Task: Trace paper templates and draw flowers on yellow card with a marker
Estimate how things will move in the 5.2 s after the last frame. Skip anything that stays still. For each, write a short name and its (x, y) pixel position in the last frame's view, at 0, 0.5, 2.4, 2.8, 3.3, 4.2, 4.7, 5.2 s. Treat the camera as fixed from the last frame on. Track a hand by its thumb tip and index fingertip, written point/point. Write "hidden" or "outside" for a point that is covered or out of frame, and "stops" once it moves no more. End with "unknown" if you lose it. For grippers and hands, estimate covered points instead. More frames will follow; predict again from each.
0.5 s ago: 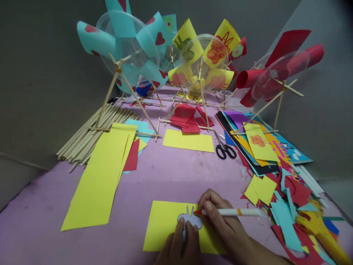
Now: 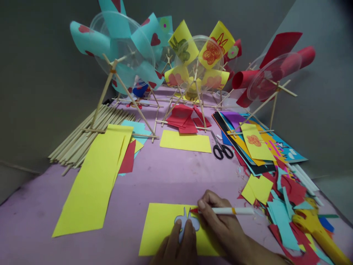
white marker with red tip: (223, 211) (225, 218) (220, 246) (220, 246) (226, 245) (226, 231) (216, 231) (226, 224)
right hand: (198, 200)/(203, 218) (199, 203)/(195, 210) (191, 223)/(192, 233) (192, 224)/(193, 233) (202, 219)/(201, 227) (201, 217)/(201, 219) (197, 221)/(195, 217) (205, 208)/(204, 202)

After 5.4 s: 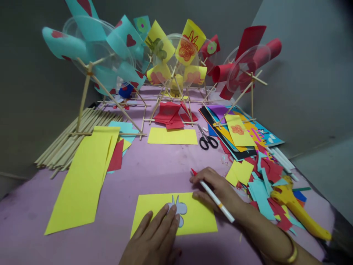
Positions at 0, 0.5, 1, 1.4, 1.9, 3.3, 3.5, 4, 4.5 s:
white marker with red tip: (213, 197) (208, 198) (208, 199) (213, 220) (213, 226) (207, 218) stops
left hand: (177, 240)/(180, 221) (177, 240)/(180, 220) (177, 241)/(180, 221) (179, 239)/(181, 220) (160, 229)/(168, 208) (173, 233)/(179, 220) (176, 236)/(178, 219) (180, 241)/(181, 217) (180, 240)/(180, 216)
right hand: (195, 191)/(194, 186) (191, 197)/(192, 193) (191, 197)/(193, 193) (190, 208)/(190, 214) (186, 215)/(187, 220) (182, 211)/(189, 216) (183, 213)/(188, 217) stops

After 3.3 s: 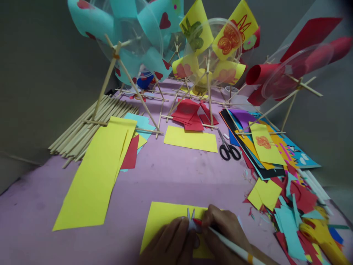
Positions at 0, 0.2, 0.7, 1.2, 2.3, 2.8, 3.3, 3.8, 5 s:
white marker with red tip: (232, 245) (233, 248) (232, 248) (231, 247) (230, 243) (230, 242) (230, 240) (230, 237) (234, 237)
left hand: (186, 250)/(192, 234) (192, 257)/(193, 234) (196, 263)/(196, 233) (196, 263)/(195, 232) (194, 259)/(196, 230) (200, 262)/(194, 226) (202, 262)/(195, 227) (202, 264)/(194, 227) (202, 261)/(195, 226)
right hand: (200, 229)/(208, 236) (201, 232)/(208, 238) (203, 233)/(206, 239) (202, 231)/(204, 236) (203, 227)/(206, 232) (202, 224)/(206, 230) (202, 221)/(206, 225) (203, 219)/(206, 223) (205, 216)/(208, 221)

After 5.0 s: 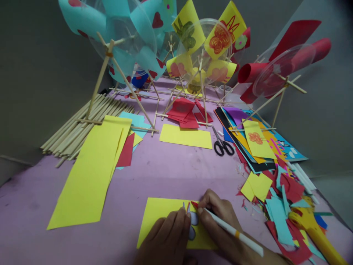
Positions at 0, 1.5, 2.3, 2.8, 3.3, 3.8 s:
white marker with red tip: (227, 227) (224, 228) (226, 232) (227, 234) (236, 220) (231, 230)
right hand: (200, 210)/(203, 214) (200, 212)/(203, 216) (200, 217)/(204, 222) (201, 220)/(204, 225) (206, 211)/(210, 216) (203, 220)/(206, 223)

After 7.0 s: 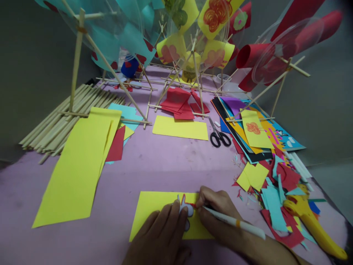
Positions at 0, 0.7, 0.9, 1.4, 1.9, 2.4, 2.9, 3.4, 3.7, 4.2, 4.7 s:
white marker with red tip: (227, 219) (231, 221) (231, 222) (232, 223) (233, 228) (233, 230) (235, 231) (230, 234) (228, 234) (228, 231) (231, 228)
right hand: (200, 210)/(202, 213) (204, 212)/(205, 215) (205, 214)/(206, 217) (207, 216)/(208, 219) (210, 221)/(209, 224) (209, 222)/(209, 226) (208, 223)/(208, 230) (202, 221)/(198, 232) (199, 220)/(194, 229) (203, 222)/(196, 229) (208, 222)/(205, 228)

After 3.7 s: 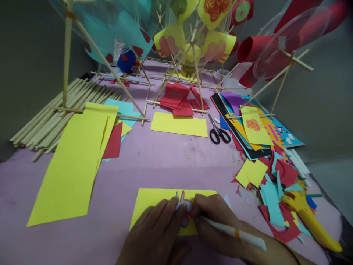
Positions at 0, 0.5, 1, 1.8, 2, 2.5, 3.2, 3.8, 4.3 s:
white marker with red tip: (226, 230) (226, 227) (230, 224) (234, 220) (231, 228) (226, 228) (215, 223) (216, 226) (221, 228)
left hand: (188, 238)/(186, 208) (187, 238)/(185, 207) (187, 240)/(186, 208) (189, 238)/(186, 208) (186, 237)/(186, 206) (185, 238)/(185, 206) (182, 234)/(184, 206) (184, 233)/(185, 208) (180, 233)/(186, 208)
right hand: (198, 217)/(193, 226) (202, 219)/(195, 225) (206, 219)/(204, 224) (208, 217)/(209, 221) (205, 220)/(202, 227) (198, 218)/(198, 225) (194, 219)/(194, 220) (196, 221)/(191, 222) (196, 221)/(198, 224)

